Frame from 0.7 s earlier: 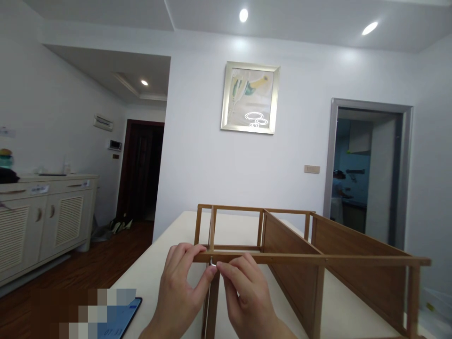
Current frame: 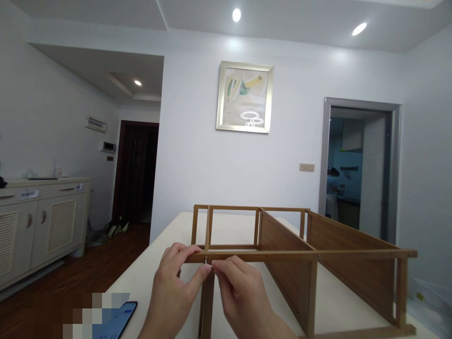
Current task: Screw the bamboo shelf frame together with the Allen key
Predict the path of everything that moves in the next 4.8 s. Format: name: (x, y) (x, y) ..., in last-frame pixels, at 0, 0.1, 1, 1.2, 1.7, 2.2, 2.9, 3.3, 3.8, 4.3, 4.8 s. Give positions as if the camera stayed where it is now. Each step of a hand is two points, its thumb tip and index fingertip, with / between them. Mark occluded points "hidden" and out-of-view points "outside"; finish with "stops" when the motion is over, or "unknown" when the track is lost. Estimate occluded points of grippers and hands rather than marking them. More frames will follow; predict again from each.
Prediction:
bamboo shelf frame: (286, 252) (286, 253) (286, 253) (286, 252) (288, 254) (281, 263) (278, 260) (276, 266) (269, 264) (306, 262) (291, 254)
silver Allen key: (208, 264) (210, 266) (209, 266) (209, 266) (216, 270) (323, 271) (289, 315) (289, 319) (275, 315) (344, 280) (417, 271)
left hand: (206, 261)/(202, 251) (206, 261)/(202, 251) (205, 261)/(202, 250) (205, 261)/(202, 250) (191, 258)/(197, 249) (188, 244)/(187, 236) (180, 243)/(175, 237) (172, 251)/(165, 245) unknown
right hand: (222, 269)/(210, 268) (223, 270)/(213, 269) (221, 274)/(213, 275) (221, 273)/(212, 274) (233, 282)/(222, 280) (332, 287)/(326, 285) (298, 318)/(292, 321) (297, 321)/(291, 325) (286, 323)/(280, 325) (359, 294)/(351, 289) (429, 275)/(421, 266)

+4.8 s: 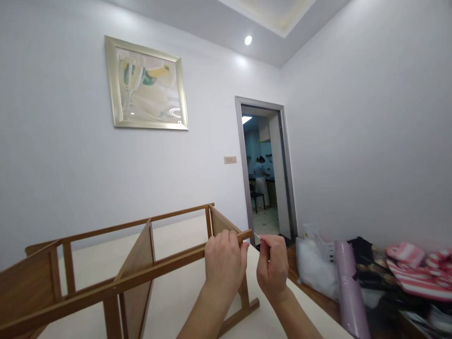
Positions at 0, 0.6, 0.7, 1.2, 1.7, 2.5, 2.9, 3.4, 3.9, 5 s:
silver Allen key: (256, 243) (249, 245) (249, 245) (248, 244) (252, 240) (249, 246) (247, 247) (246, 245) (245, 244) (258, 232)
left hand: (244, 240)/(239, 244) (244, 243)/(234, 245) (244, 243)/(235, 246) (243, 242)/(235, 247) (246, 243)/(237, 248) (239, 244)/(238, 239) (239, 253)/(240, 238) (239, 249)/(240, 246) (238, 248)/(241, 244) (234, 248)/(235, 228)
right hand: (263, 243)/(258, 238) (257, 248)/(249, 246) (258, 248)/(249, 245) (260, 248)/(247, 241) (263, 244)/(248, 239) (249, 252)/(247, 240) (246, 250)/(247, 243) (245, 245)/(246, 245) (246, 245)/(243, 241) (263, 244)/(258, 237)

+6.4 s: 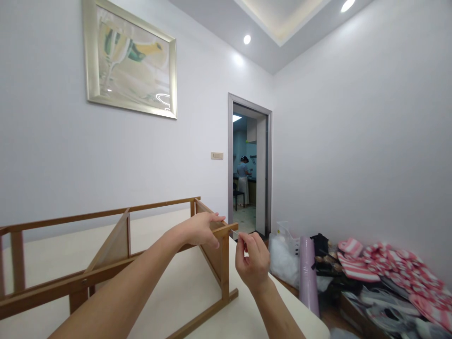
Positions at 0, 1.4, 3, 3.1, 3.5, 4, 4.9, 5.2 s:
left hand: (218, 248)/(224, 217) (222, 218)/(223, 218) unknown
right hand: (242, 238)/(238, 236) (244, 239)/(236, 232) (242, 244)/(237, 239) (242, 244)/(236, 239) (241, 246)/(235, 242) (241, 246)/(234, 241) (236, 248)/(234, 246) (237, 241)/(236, 247)

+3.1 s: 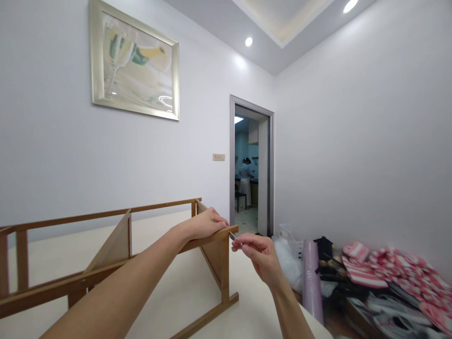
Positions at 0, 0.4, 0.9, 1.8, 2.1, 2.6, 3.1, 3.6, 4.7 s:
right hand: (243, 246)/(237, 242) (242, 249)/(236, 244) (242, 248)/(234, 243) (237, 250)/(235, 248) (238, 243)/(237, 250) (242, 238)/(240, 237) (242, 245)/(238, 237) (239, 242)/(242, 254) (238, 244)/(235, 243)

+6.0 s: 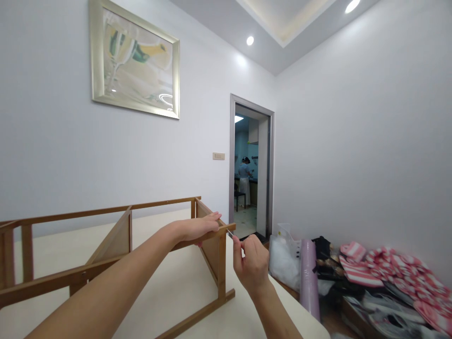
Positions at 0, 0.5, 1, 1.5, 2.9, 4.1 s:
silver Allen key: (232, 234) (233, 236) (246, 236) hidden (230, 232) (232, 233)
right hand: (236, 239)/(239, 255) (236, 240)/(235, 241) (248, 242)/(246, 247) unknown

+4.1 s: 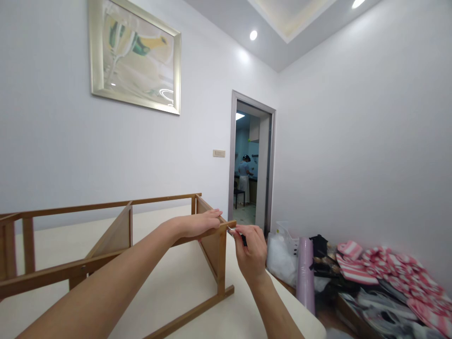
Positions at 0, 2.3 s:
bamboo shelf frame: (115, 261) (102, 278)
left hand: (219, 223)/(222, 212) outside
right hand: (236, 231)/(234, 232) (214, 281)/(220, 275)

